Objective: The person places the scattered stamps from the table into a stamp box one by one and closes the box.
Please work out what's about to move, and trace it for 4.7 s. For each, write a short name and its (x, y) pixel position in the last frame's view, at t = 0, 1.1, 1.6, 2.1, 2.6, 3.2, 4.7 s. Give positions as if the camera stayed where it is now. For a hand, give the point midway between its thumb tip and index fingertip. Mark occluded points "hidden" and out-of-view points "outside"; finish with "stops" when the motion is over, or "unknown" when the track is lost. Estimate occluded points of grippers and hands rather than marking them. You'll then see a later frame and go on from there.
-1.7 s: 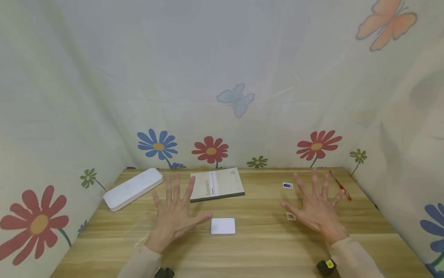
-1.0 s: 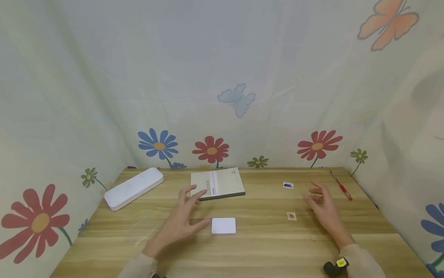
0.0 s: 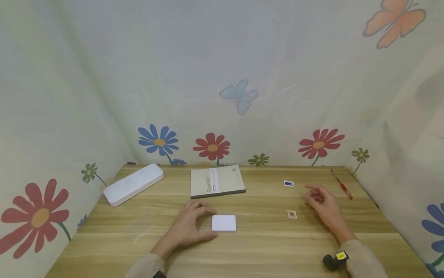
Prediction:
white stamp with blue picture: (289, 184) (289, 184) (288, 185) (289, 189) (291, 189) (294, 182) (249, 189)
right hand: (299, 190) (287, 181) (284, 184) (285, 188) (287, 187) (290, 180) (246, 188)

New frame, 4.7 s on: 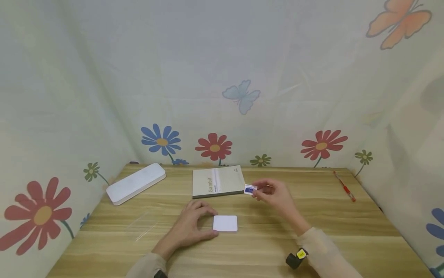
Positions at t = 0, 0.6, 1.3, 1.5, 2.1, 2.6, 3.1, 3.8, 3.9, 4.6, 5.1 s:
white stamp with blue picture: (250, 190) (234, 201) (223, 220) stops
right hand: (248, 188) (232, 199) (220, 215) (219, 215) (217, 217) (216, 217) (218, 210) (259, 174) (269, 173) (288, 197) (286, 204)

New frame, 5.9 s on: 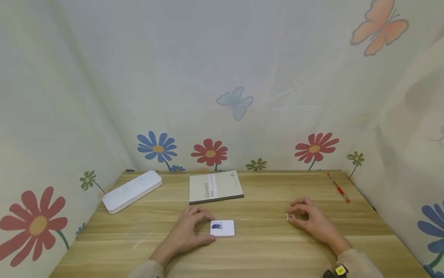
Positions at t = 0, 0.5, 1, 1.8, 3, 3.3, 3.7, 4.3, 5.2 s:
small tan stamp: (290, 217) (291, 216) (291, 217) (291, 209) (263, 200) (257, 200) (243, 207) (238, 218) (231, 225)
right hand: (281, 214) (282, 213) (281, 212) (286, 203) (258, 197) (252, 197) (240, 204) (234, 215) (226, 221)

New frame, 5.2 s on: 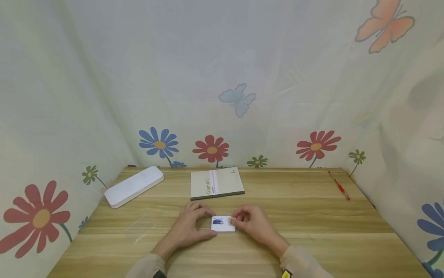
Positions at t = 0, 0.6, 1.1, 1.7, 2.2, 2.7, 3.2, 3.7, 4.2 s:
left hand: (213, 222) (213, 222) (212, 222) (213, 222) (213, 222) (205, 211) (167, 203) (149, 220) (137, 227)

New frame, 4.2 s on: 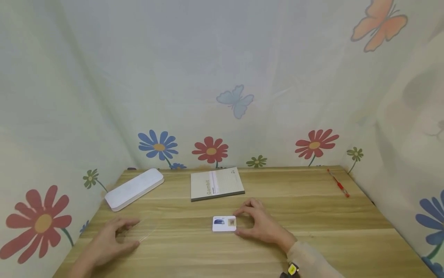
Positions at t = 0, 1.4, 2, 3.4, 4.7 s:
clear plastic box lid: (142, 232) (143, 233) (159, 226) (224, 218) (224, 222)
left hand: (138, 229) (141, 231) (159, 222) (218, 218) (218, 221)

